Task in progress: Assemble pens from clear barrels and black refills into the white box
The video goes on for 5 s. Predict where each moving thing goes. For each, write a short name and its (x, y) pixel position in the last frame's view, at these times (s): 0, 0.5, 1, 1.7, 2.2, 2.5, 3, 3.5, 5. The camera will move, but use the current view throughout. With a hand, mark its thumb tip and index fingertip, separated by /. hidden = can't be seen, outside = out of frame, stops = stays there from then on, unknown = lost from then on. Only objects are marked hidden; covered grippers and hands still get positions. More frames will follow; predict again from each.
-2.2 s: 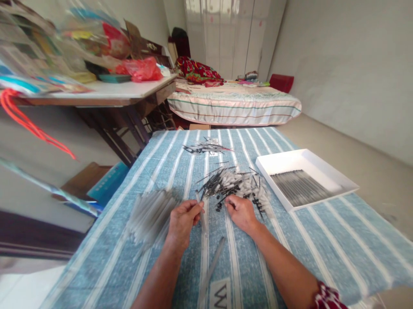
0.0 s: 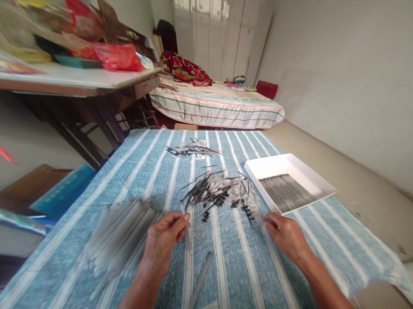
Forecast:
clear pen barrel: (187, 228) (186, 228) (187, 228) (188, 230) (188, 228) (188, 228) (185, 222) (193, 227) (196, 228)
clear pen cap: hidden hidden hidden hidden hidden (256, 223) (251, 229) (216, 252) (221, 245)
right hand: (267, 222)/(265, 225) (261, 225)/(261, 226) (258, 225)/(259, 227) (255, 227)/(254, 228) (258, 226)/(256, 225) (259, 226)/(260, 227) (253, 235)/(255, 237) (218, 261)/(222, 259) (226, 246)/(226, 243)

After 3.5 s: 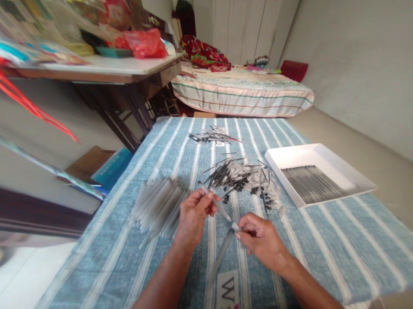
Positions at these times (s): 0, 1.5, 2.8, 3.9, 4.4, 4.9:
clear pen barrel: (215, 203) (217, 204) (222, 206) (227, 206) (314, 164) (322, 173)
left hand: (214, 194)/(214, 198) (214, 195)/(213, 197) (223, 199)/(223, 203) (233, 203)/(234, 206) (234, 205)/(233, 202) (237, 206)/(236, 205)
right hand: (237, 234)/(241, 234) (246, 223)/(245, 221) (241, 222)/(239, 223) (239, 221)/(238, 226) (323, 172)/(319, 173) (330, 178)/(327, 180)

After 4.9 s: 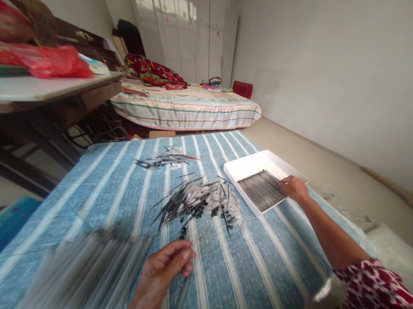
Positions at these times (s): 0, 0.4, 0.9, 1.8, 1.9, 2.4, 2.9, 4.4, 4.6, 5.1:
clear pen barrel: hidden hidden hidden hidden hidden hidden (141, 254) (184, 256) (186, 256) (191, 260)
black pen refill: hidden hidden hidden hidden hidden hidden hidden (228, 212) (227, 225) (218, 221)
left hand: (191, 250)/(193, 246) (192, 252)/(193, 247) (192, 253)/(194, 249) (157, 251)/(162, 247) (149, 254)/(155, 251) (140, 269)/(141, 272) (150, 265)/(153, 273) (184, 258)/(185, 256) (187, 259)/(188, 260) (192, 267)/(197, 257)
right hand: (281, 183)/(280, 185) (282, 185)/(281, 187) (276, 184)/(275, 187) (238, 222)/(236, 219) (238, 223)/(236, 220) (240, 225)/(239, 223) (245, 227)/(243, 225) (227, 225)/(227, 230) (226, 227)/(228, 237) (213, 228)/(218, 235)

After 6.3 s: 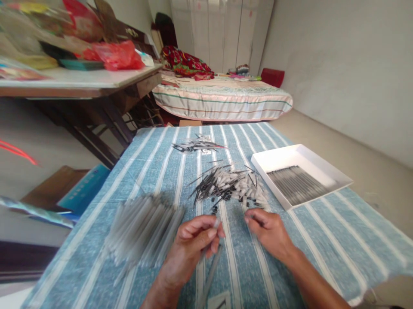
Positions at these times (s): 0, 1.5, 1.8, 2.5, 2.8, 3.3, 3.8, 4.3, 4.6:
clear pen barrel: (217, 224) (227, 231) (228, 232) stops
small black pen tip: (246, 215) (238, 224) (234, 228) (233, 232) (233, 232) (234, 230) hidden hidden hidden
left hand: (219, 229)/(222, 230) (227, 237)/(232, 240) (229, 240)/(233, 241) (230, 241)/(235, 244) stops
right hand: (248, 219)/(245, 221) (241, 225)/(240, 224) (236, 230)/(236, 230) (234, 233)/(234, 236) (235, 235)/(236, 240) (234, 233)/(234, 233) (233, 229)/(241, 243) (232, 231)/(239, 240) (233, 230)/(242, 242)

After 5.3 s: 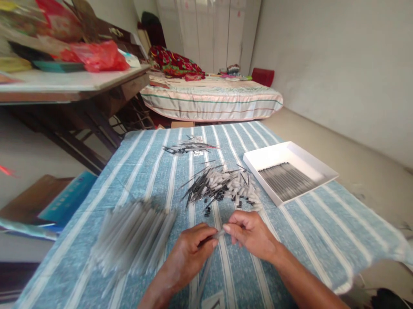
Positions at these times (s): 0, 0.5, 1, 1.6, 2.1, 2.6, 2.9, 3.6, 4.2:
clear pen barrel: (218, 234) (203, 225) (203, 227) (203, 230) (206, 232) (206, 233) (202, 229) stops
clear pen cap: hidden hidden (259, 207) (259, 214) (230, 248) (224, 245) (221, 241) (218, 239) (217, 240)
left hand: (216, 241)/(220, 248) (207, 231)/(206, 233) (207, 225)/(205, 231) (208, 226)/(206, 230) (204, 226)/(203, 220) (205, 227)/(204, 225) (202, 224)/(199, 221) (201, 221)/(199, 220) (204, 220)/(204, 224)
right hand: (226, 228)/(233, 238) (257, 210)/(256, 214) (266, 216)/(260, 209) (265, 220)/(263, 224) (233, 252)/(232, 259) (226, 250)/(229, 256) (224, 246)/(225, 251) (220, 244)/(225, 252) (217, 246)/(220, 248)

